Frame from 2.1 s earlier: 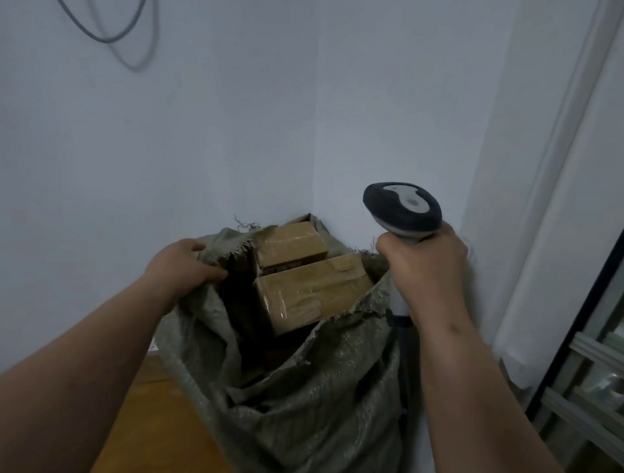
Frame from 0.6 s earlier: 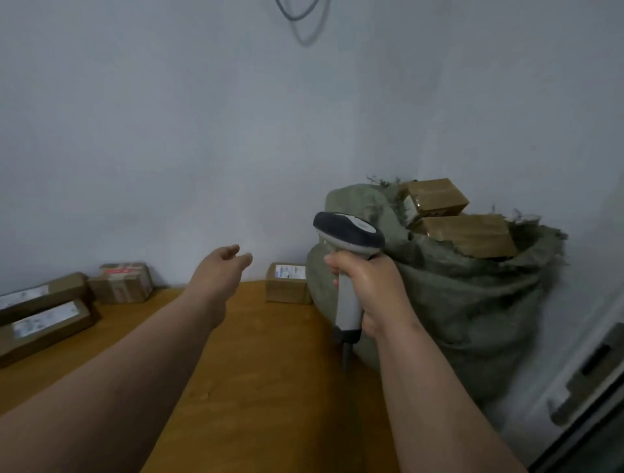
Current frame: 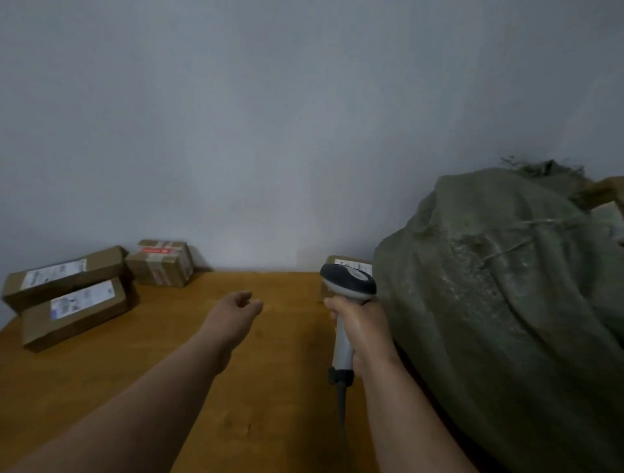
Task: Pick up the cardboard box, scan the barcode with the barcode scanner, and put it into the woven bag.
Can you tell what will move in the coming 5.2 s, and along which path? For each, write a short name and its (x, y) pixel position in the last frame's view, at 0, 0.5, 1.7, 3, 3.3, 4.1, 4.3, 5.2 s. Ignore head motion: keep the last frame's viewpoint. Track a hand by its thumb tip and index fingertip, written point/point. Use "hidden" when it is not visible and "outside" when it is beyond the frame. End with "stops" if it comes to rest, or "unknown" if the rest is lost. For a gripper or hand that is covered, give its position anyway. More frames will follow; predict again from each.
black and grey barcode scanner: (347, 300) (348, 291) (333, 307) (268, 341) (295, 351) (346, 373) (433, 368) outside
cardboard box with large white label: (349, 267) (349, 267) (307, 301) (222, 311) (225, 309) (252, 303) (309, 264) outside
left hand: (260, 298)/(249, 291) (312, 281)/(299, 263) (296, 303)/(293, 301) (209, 354)/(190, 315) (215, 358)/(188, 315) (247, 355)/(215, 306) (302, 320)/(275, 267) outside
right hand: (324, 301)/(331, 301) (332, 289)/(336, 289) (318, 305)/(321, 300) (238, 350)/(232, 351) (255, 369)/(266, 366) (312, 385)/(319, 398) (384, 383)/(406, 406) outside

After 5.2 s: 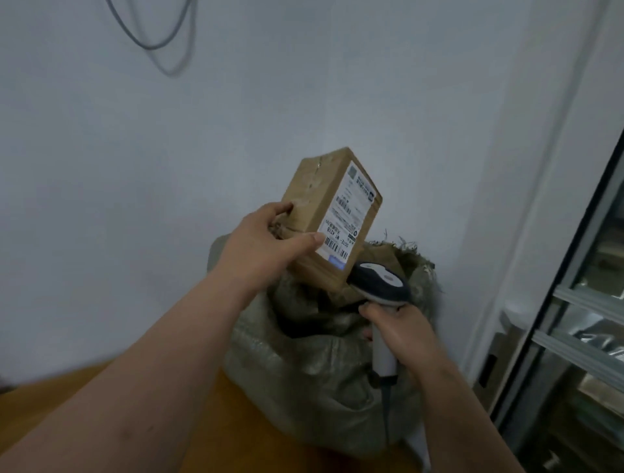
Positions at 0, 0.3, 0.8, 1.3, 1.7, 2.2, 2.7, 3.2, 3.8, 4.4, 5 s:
black and grey barcode scanner: (381, 302) (445, 294) (503, 269) (451, 272) (396, 296) (151, 374) (226, 345) (245, 385) outside outside outside
green woven bag: (317, 351) (340, 348) (377, 331) (357, 335) (316, 317) stops
cardboard box with large white label: (330, 218) (379, 234) (397, 274) (380, 283) (365, 291) (341, 304) (341, 304) (341, 304) hidden hidden hidden
left hand: (322, 231)/(294, 197) (381, 249)/(356, 209) (387, 281)/(367, 289) (358, 273)/(358, 267) (269, 243)/(270, 224) outside (145, 416)/(160, 385) (203, 401)/(205, 369) outside outside outside
right hand: (359, 309)/(362, 311) (422, 300)/(423, 290) (464, 265)/(476, 254) (426, 270)/(431, 263) (365, 309)/(368, 292) (116, 405)/(147, 341) (182, 367)/(260, 312) (205, 418)/(241, 359) outside outside outside

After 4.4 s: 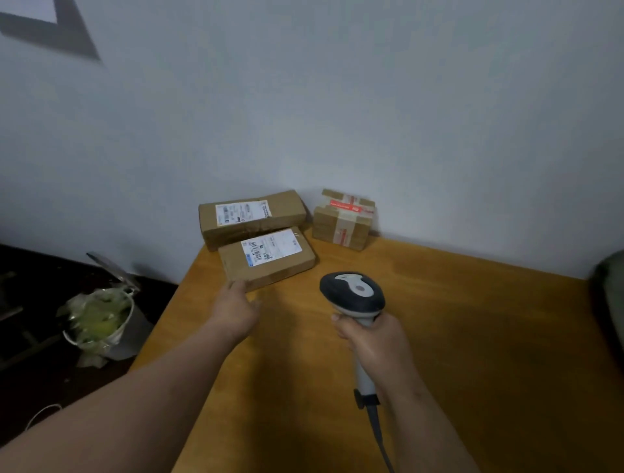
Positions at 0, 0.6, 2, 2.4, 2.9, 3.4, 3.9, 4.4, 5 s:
black and grey barcode scanner: (356, 312) (328, 301) (470, 364) (534, 430) outside outside outside outside hidden
flat cardboard box with white label: (267, 257) (275, 276) (356, 289) (374, 297) (376, 300) (377, 310) (382, 313) (474, 328) hidden
left hand: (260, 298)/(246, 276) (272, 298)/(267, 290) (347, 347)/(340, 319) (374, 376)/(366, 341) (373, 395)/(359, 352) (368, 415)/(352, 365) (377, 429)/(359, 375) (491, 445)/(467, 382) unknown
right hand: (332, 318)/(335, 321) (309, 305)/(312, 310) (442, 377)/(432, 366) (508, 449)/(491, 439) outside outside outside outside unknown

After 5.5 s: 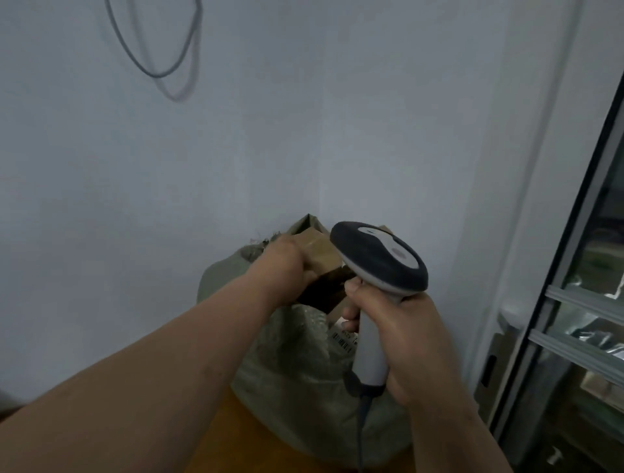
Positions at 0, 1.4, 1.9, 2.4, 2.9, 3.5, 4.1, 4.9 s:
black and grey barcode scanner: (377, 283) outside outside outside outside outside outside outside
left hand: (314, 271)/(306, 274) outside outside outside outside outside outside outside
right hand: (345, 286)/(343, 291) outside outside outside outside outside outside outside

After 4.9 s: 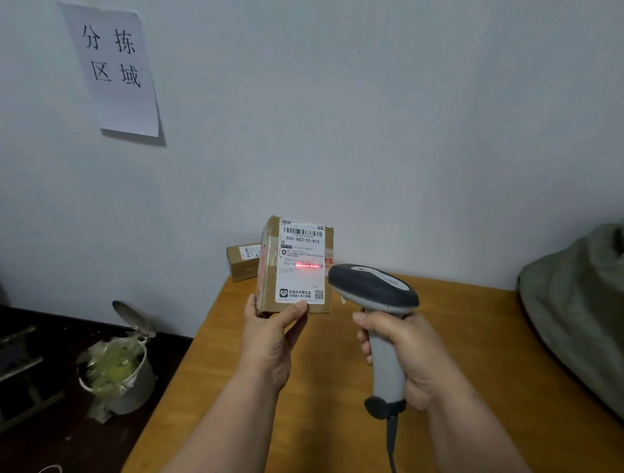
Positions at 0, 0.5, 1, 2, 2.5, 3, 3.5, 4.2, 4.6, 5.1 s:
black and grey barcode scanner: (379, 314) (385, 313) (405, 325) outside outside outside outside outside outside outside
small cardboard box with red tape: (295, 265) (302, 265) (316, 270) outside outside outside outside outside outside outside
left hand: (306, 306)/(278, 286) (313, 308)/(280, 284) (329, 316)/(287, 287) outside outside outside outside outside outside outside
right hand: (349, 320)/(351, 324) (353, 318)/(356, 322) (371, 328)/(373, 332) outside outside outside outside outside outside outside

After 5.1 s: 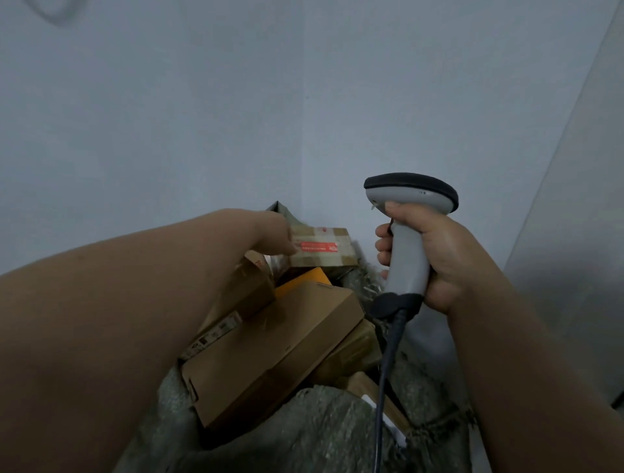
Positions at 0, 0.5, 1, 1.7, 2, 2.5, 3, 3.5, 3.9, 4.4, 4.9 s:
black and grey barcode scanner: (409, 224) (400, 223) (416, 204) outside outside (197, 412) (303, 334) (259, 362) (140, 444) hidden hidden
green woven bag: (297, 414) (297, 414) (297, 414) (297, 414) (297, 414) (328, 420) (358, 394) (329, 442) outside stops
small cardboard box with red tape: (320, 248) (298, 251) (298, 251) (298, 251) (298, 251) (298, 251) hidden hidden hidden hidden hidden
left hand: (296, 249)/(283, 252) (305, 228)/(301, 220) (180, 204)/(184, 196) outside outside (204, 371)/(192, 337) (256, 327)/(232, 308) (220, 340)/(217, 360) (94, 366)/(91, 353) unknown
right hand: (379, 209)/(376, 225) (371, 208)/(365, 220) (346, 158)/(329, 207) outside outside (158, 424)/(175, 427) (268, 344)/(278, 340) (204, 366)/(224, 384) (80, 460)/outside unknown

